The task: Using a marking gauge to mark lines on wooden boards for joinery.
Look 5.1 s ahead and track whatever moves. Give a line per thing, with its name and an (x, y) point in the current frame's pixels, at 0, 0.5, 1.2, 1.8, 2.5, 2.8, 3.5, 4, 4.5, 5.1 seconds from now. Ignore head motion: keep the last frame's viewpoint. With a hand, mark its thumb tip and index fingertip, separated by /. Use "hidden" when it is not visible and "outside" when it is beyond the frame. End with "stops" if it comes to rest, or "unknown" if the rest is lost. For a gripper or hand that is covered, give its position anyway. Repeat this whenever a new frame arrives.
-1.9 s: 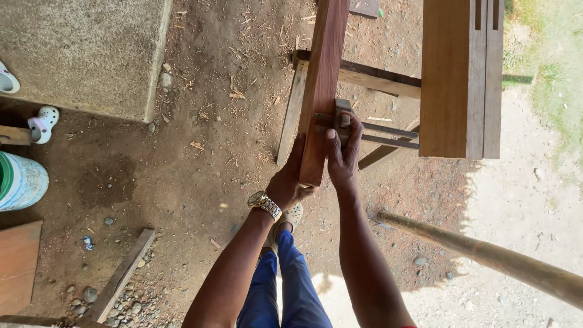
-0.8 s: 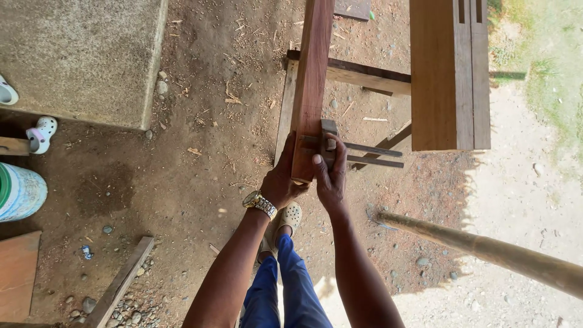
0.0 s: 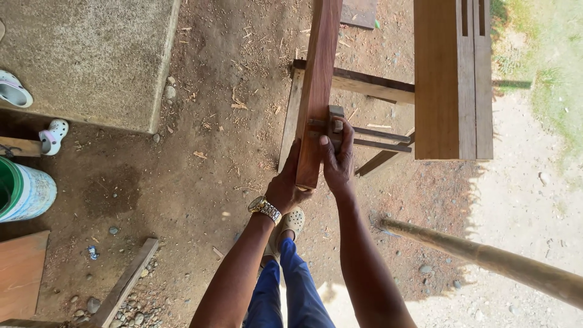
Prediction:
wooden marking gauge: (336, 128) (333, 153) (328, 187) (329, 188) (331, 174) (333, 162) (334, 143) (339, 109) (335, 137) (334, 137)
long reddish-brown board: (319, 89) (317, 97) (317, 104) (317, 109) (316, 108) (317, 108) (317, 98) stops
right hand: (324, 135)/(335, 116) (320, 162)/(332, 143) (317, 198)/(327, 179) (317, 201)/(328, 183) (315, 194)/(329, 174) (316, 181)/(332, 163) (317, 162)/(333, 143) (322, 124)/(338, 104) (319, 151)/(334, 131) (318, 156)/(332, 137)

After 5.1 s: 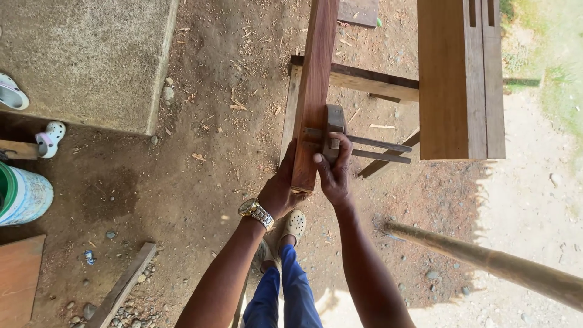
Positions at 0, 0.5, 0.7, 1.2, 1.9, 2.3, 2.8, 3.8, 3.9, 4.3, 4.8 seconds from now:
wooden marking gauge: (334, 135) (334, 132) (334, 152) (379, 283) (381, 231) (328, 292) (309, 296) (352, 253) (354, 262) (405, 191) outside
long reddish-brown board: (314, 91) (315, 87) (314, 85) (340, 28) stops
left hand: (311, 197)/(290, 140) (311, 195)/(291, 138) (310, 194)/(290, 138) (250, 286)/(240, 283) (258, 175)/(266, 161) (265, 197)/(293, 183) (274, 198)/(308, 188) (274, 85)/(295, 46) (246, 50)/(263, 29) (154, 59)/(154, 63) outside
right hand: (317, 155)/(332, 135) (316, 152)/(331, 130) (321, 171)/(336, 149) (360, 297)/(363, 288) (362, 229)/(371, 217) (308, 276)/(316, 272) (294, 278)/(302, 275) (351, 233)/(358, 234) (360, 244)/(370, 251) (413, 193)/(425, 201) outside

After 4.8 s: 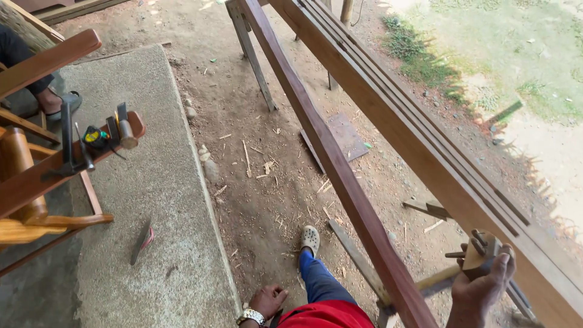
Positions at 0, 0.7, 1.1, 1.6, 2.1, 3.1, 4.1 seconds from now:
wooden marking gauge: (483, 256) (373, 100) (306, 21) outside outside outside outside
long reddish-brown board: (326, 146) (326, 146) (326, 146) (326, 146) outside outside outside
left hand: (288, 292)/(282, 293) (259, 176)/(254, 176) (226, 86)/(220, 87) outside outside outside outside
right hand: (507, 260)/(509, 248) (379, 94)/(383, 85) (308, 16)/(313, 9) outside outside outside outside

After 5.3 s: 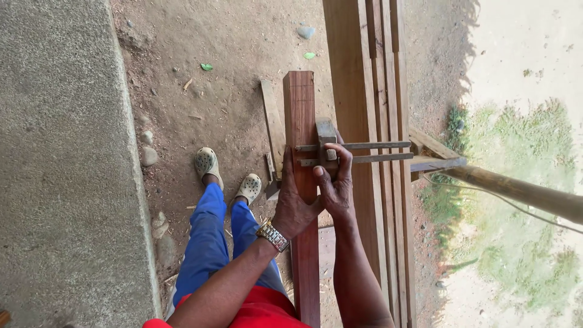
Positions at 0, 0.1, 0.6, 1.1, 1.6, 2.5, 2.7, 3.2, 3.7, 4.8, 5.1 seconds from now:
wooden marking gauge: (328, 149) (329, 152) (331, 96) (329, 148) (332, 138) (324, 82) (326, 77) (327, 130) (325, 98) (323, 95) (322, 121)
left hand: (331, 198)/(285, 148) (331, 199)/(284, 150) (323, 199)/(289, 149) (326, 199)/(287, 150) (325, 202)/(287, 151) (319, 202)/(284, 150) stops
right hand: (317, 167)/(329, 145) (318, 168)/(329, 146) (319, 112)/(331, 90) (317, 165)/(330, 141) (317, 162)/(333, 134) (309, 106)/(324, 81) (309, 104)/(324, 78) (312, 153)/(325, 131) (310, 120)/(323, 95) (308, 112)/(323, 84) (306, 142)/(320, 115)

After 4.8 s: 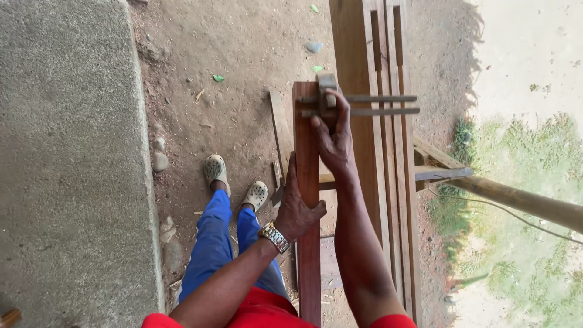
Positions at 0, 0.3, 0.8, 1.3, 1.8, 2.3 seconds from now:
wooden marking gauge: (328, 100) (327, 124) (328, 138) (328, 155) (331, 140) (341, 142)
right hand: (314, 115)/(328, 89) (311, 144)/(325, 119) (313, 157)/(326, 132) (314, 173)/(327, 149) (316, 162)/(329, 138) (325, 163)/(344, 137)

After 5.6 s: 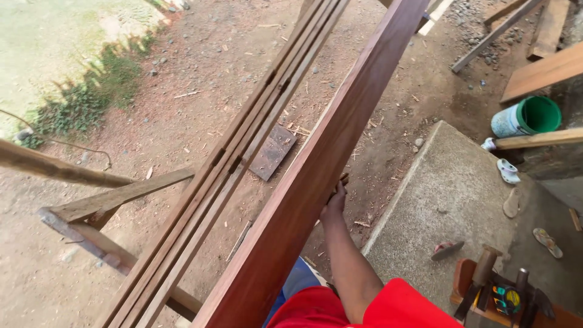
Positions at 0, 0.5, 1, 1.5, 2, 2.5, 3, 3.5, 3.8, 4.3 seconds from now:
wooden marking gauge: (341, 183) (351, 183) (341, 188) (342, 180) (340, 162) (331, 151) (333, 152) (331, 223) (311, 293) (302, 321)
long reddish-brown board: (323, 164) (323, 166) (302, 183) (284, 201) (281, 201) (257, 223) (252, 237) (216, 258) (223, 258) (230, 261)
right hand: (342, 182)/(330, 176) (348, 179)/(340, 182) (340, 180)/(336, 184) (335, 173)/(347, 177) (325, 162)/(349, 159) (316, 155)/(346, 149) (321, 156)/(353, 145) (335, 231)/(341, 222) (316, 302)/(314, 287) outside/(312, 313)

